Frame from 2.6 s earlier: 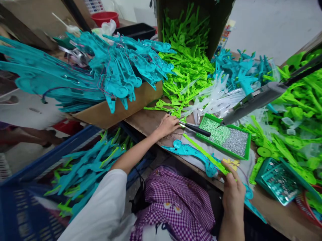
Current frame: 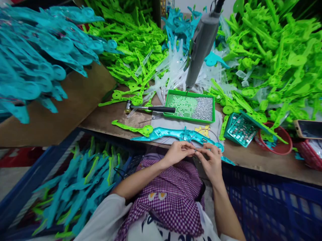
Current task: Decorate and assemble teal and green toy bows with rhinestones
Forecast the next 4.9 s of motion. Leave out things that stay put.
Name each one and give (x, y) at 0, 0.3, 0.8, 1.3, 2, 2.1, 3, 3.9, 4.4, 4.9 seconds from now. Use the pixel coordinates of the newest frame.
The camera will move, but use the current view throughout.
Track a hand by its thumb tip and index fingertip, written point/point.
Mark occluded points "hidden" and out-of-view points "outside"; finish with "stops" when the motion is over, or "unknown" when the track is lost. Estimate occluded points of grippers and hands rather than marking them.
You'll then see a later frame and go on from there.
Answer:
teal toy bow body: (186, 136) (186, 136) (186, 136) (186, 136) (186, 136) (186, 136) (186, 136) (178, 141) (169, 141) (169, 141)
left hand: (197, 152)/(195, 149) (198, 152)/(195, 150) (198, 151)/(195, 150) (156, 152)/(153, 150) (140, 147)/(136, 138) (139, 145)/(138, 137) (145, 152)/(144, 146) (138, 150)/(141, 139) (134, 143)/(139, 144) (126, 127)/(130, 119)
right hand: (196, 153)/(196, 151) (195, 152)/(196, 151) (198, 153)/(198, 151) (197, 154)/(200, 145) (146, 137)/(140, 127) (145, 139)/(141, 128) (151, 143)/(144, 134) (141, 157)/(139, 141) (134, 145)/(127, 129) (131, 125)/(137, 127)

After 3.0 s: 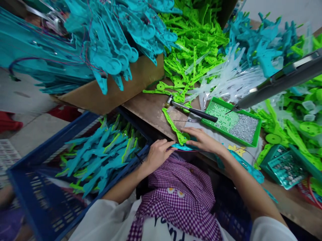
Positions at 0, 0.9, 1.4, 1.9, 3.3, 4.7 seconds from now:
left hand: (175, 149)/(175, 142) (177, 147)/(181, 137) (171, 138)/(175, 141) (167, 119)/(172, 113) (171, 118)/(173, 116) (170, 117)/(172, 117)
right hand: (185, 143)/(180, 132) (179, 155)/(178, 138) (177, 141)/(175, 124) (173, 120)/(175, 123) (172, 118)/(173, 120) (178, 124)/(178, 125)

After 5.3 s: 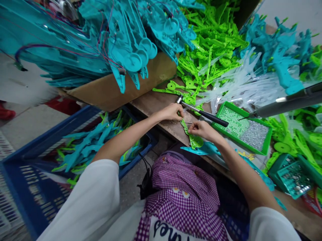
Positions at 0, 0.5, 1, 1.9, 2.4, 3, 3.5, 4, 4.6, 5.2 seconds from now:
green bow limb half, hollow side: (187, 131) (187, 131) (186, 131) (191, 137) (192, 138) (194, 139) (194, 140) stops
left hand: (181, 118)/(183, 118) (181, 118)/(183, 118) (181, 119)/(183, 118) (193, 138)/(194, 136) (193, 137)/(193, 136) (192, 137)/(192, 136) (193, 136)/(201, 139) (193, 136)/(201, 140) (193, 140)/(205, 144) (192, 137)/(206, 146)
right hand: (188, 132)/(191, 133) (187, 132)/(190, 132) (192, 138)/(191, 138) (199, 140)/(196, 138) (203, 143)/(199, 141) (205, 151)/(202, 149) (209, 144)/(208, 141) (209, 144)/(208, 144) (210, 146)/(209, 147) (215, 149)/(213, 150)

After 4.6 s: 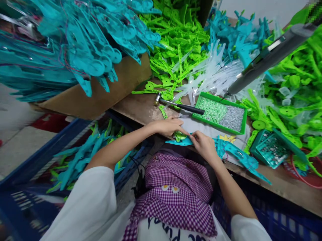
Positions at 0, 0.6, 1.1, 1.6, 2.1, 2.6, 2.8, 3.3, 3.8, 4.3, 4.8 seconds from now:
green bow limb half, hollow side: (177, 134) (177, 134) (178, 134) (178, 133) (178, 131) (177, 127) (172, 124) (168, 119) (166, 120) (166, 119) (170, 124)
left hand: (175, 133)/(187, 135) (174, 130)/(188, 136) (173, 132)/(188, 136) (174, 132)/(188, 132) (176, 128)/(183, 130) (178, 129)/(182, 124) (167, 119)/(167, 116) (166, 120)/(168, 116) (164, 118)/(168, 117) (181, 95)/(183, 92) (184, 86)/(185, 80)
right hand: (191, 135)/(191, 136) (196, 137)/(195, 138) (206, 139)/(207, 140) (205, 137)/(207, 141) (207, 139)/(206, 141) (207, 141)/(205, 133) (186, 141)/(182, 135) (174, 135)/(170, 127) (168, 129)/(167, 123) (168, 128)/(167, 122) (192, 139)/(189, 132)

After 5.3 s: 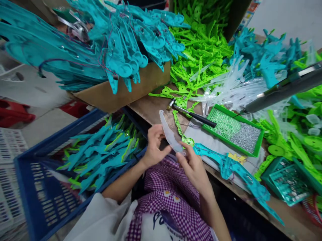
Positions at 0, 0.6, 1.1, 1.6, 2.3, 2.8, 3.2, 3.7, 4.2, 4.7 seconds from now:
translucent curved plastic blade: (169, 134) (168, 134) (176, 130) (177, 130) (177, 130) (176, 132) stops
green bow limb half, smooth cover: hidden hidden hidden hidden hidden hidden (192, 96) (192, 103) (183, 132) (181, 132)
left hand: (171, 146)/(165, 129) (170, 134)/(169, 124) (179, 131)/(174, 121) (180, 133)/(173, 114) (178, 133)/(178, 116) (181, 106)/(182, 98) (191, 97)/(189, 96) (193, 97)/(196, 99) (172, 124)/(176, 118) (173, 123)/(177, 115)
right hand: (178, 153)/(177, 143) (192, 135)/(188, 130) (188, 144)/(185, 135) (188, 145)/(183, 135) (188, 144)/(183, 136) (193, 143)/(189, 129) (200, 152)/(194, 145) (194, 124)/(197, 109) (193, 152)/(191, 143) (190, 148)/(188, 142)

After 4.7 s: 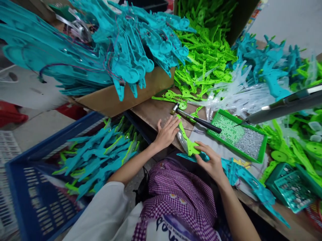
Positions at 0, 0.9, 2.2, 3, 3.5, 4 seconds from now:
gray electric screwdriver: (288, 105) (288, 105) (288, 105) (288, 105) (288, 105) (279, 103)
left hand: (178, 129)/(182, 120) (182, 130)/(183, 122) (185, 133)/(184, 125) stops
right hand: (197, 155)/(194, 148) (194, 156)/(187, 150) (198, 162)/(191, 153) (184, 128)/(177, 120) (194, 128)/(187, 117) (255, 102)/(251, 103)

